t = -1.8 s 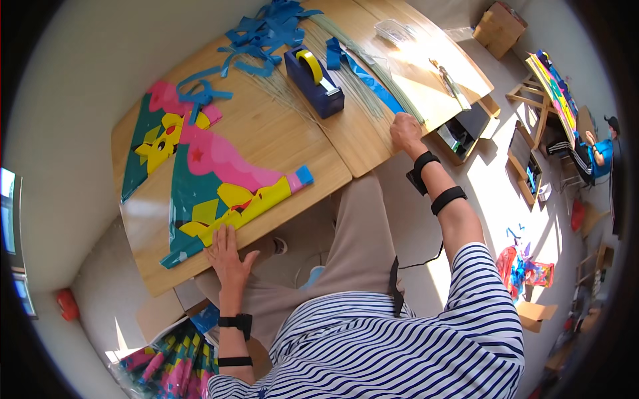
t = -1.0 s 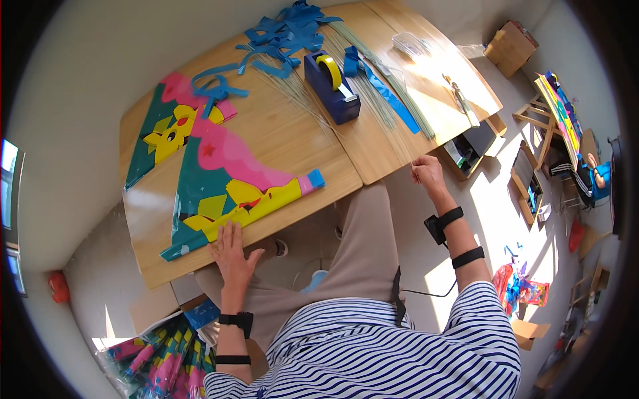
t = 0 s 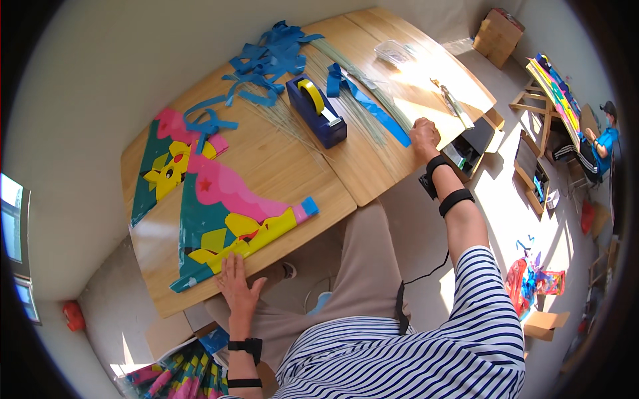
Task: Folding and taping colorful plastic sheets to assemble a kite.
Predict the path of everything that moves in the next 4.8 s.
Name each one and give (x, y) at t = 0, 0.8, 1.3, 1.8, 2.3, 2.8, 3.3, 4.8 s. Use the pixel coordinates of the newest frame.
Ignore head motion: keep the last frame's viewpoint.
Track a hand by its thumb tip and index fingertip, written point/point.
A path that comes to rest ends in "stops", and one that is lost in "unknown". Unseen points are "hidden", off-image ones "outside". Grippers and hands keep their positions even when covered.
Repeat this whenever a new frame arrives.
teal, pink and yellow plastic kite: (226, 221) (226, 221) (226, 221) (226, 221) (214, 234) (210, 240) stops
thin pale kite rod: (387, 98) (423, 149) (413, 145) (403, 132) (266, 208) (215, 262) (220, 252) (223, 252)
left hand: (264, 282)/(238, 256) (264, 280)/(240, 256) (262, 278)/(238, 255) (262, 276)/(238, 255) (268, 270)/(244, 252) stops
right hand: (416, 131)/(414, 129) (452, 198)/(454, 202) (439, 190)/(440, 192) (437, 175)/(435, 176) (369, 209)/(366, 208) (272, 228)/(268, 227) (271, 230)/(267, 230) (255, 230)/(253, 232)

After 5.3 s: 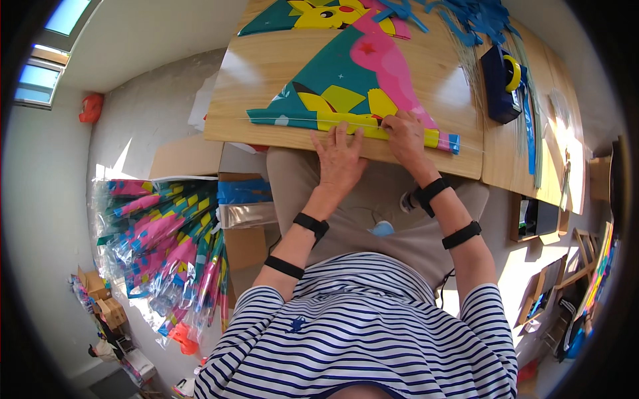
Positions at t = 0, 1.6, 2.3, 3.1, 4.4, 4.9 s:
teal, pink and yellow plastic kite: (341, 96) (347, 96) (354, 95) (355, 95) (358, 94) (353, 96)
thin pale kite rod: (341, 121) (358, 125) stops
right hand: (388, 127)/(383, 126) (370, 163)/(385, 129) (456, 155)/(458, 154) (456, 151)/(453, 153) (507, 112)/(513, 112) (516, 100)/(513, 106)

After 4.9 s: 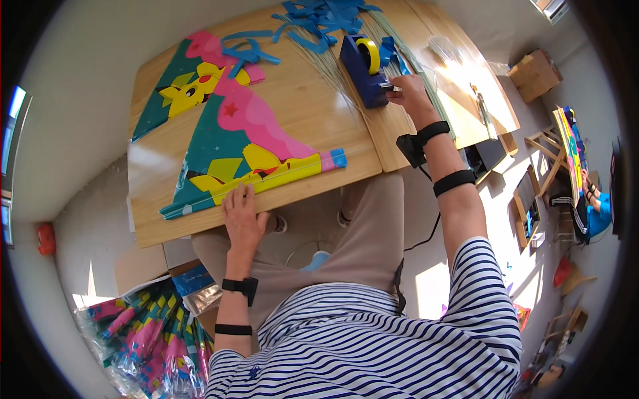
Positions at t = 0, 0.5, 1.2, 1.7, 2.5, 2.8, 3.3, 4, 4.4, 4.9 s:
piece of clear tape: (387, 87) (388, 94) (387, 97) (386, 95) (388, 93) (388, 94) (326, 126) (265, 173) stops
right hand: (389, 76)/(390, 81) (392, 97)/(389, 101) (394, 100)/(391, 102) (390, 98)/(388, 99) (386, 99)/(385, 102) (388, 105)/(395, 106) (325, 126)/(328, 128) (266, 173)/(272, 179) (268, 175)/(272, 182) (267, 173)/(271, 177)

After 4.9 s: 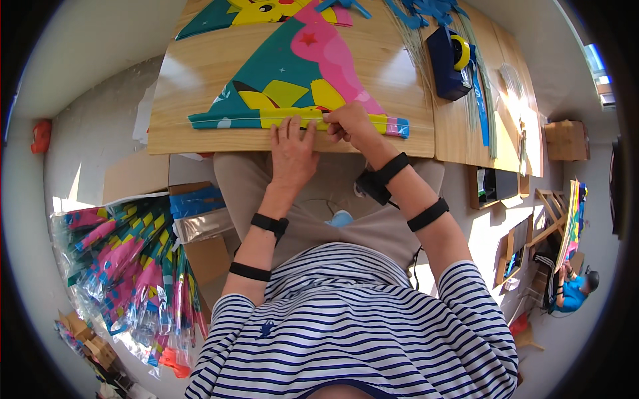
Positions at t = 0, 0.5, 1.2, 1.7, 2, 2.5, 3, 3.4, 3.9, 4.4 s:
left hand: (314, 154)/(315, 122) (313, 154)/(314, 122) (312, 153)/(313, 121) (310, 152)/(307, 125) (309, 151)/(307, 124) (306, 155)/(307, 125) (292, 138)/(295, 124) (252, 84)/(243, 69) (248, 78)/(239, 72) (248, 76)/(240, 70)
right hand: (324, 115)/(325, 121) (328, 114)/(329, 119) (318, 118)/(314, 116) (316, 117)/(314, 115) (338, 117)/(339, 114) (317, 155)/(313, 122) unknown

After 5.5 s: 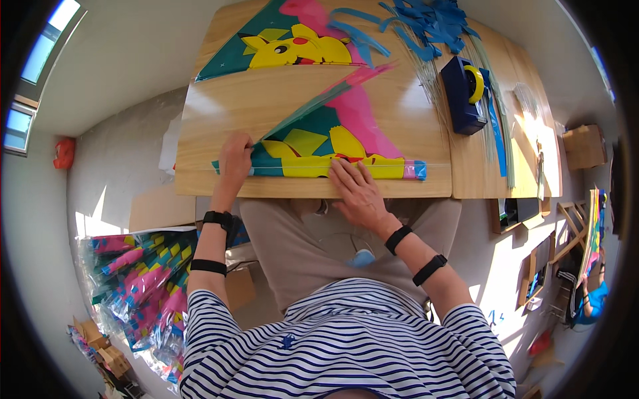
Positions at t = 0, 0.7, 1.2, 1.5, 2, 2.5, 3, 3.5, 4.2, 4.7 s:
left hand: (249, 149)/(247, 147) (250, 150)/(252, 151) (250, 152)/(251, 152) (245, 155)/(245, 151) (238, 153)/(237, 152) (236, 156)/(237, 152) (244, 148)/(241, 149) (244, 148)/(241, 148) (235, 155)/(233, 155) (249, 147)/(248, 142)

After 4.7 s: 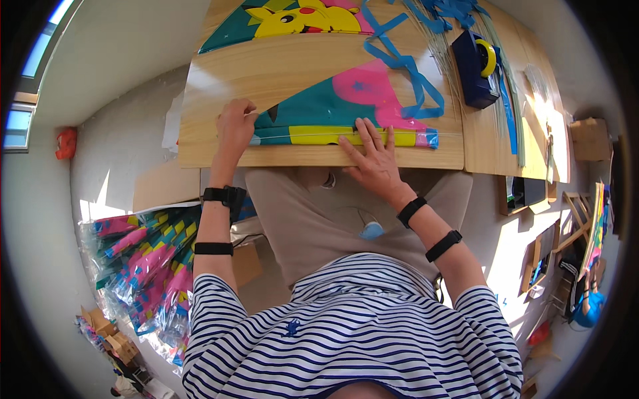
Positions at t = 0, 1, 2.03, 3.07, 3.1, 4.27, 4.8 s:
left hand: (255, 117)/(254, 112) (329, 133)/(333, 122) (328, 128)/(332, 124) stops

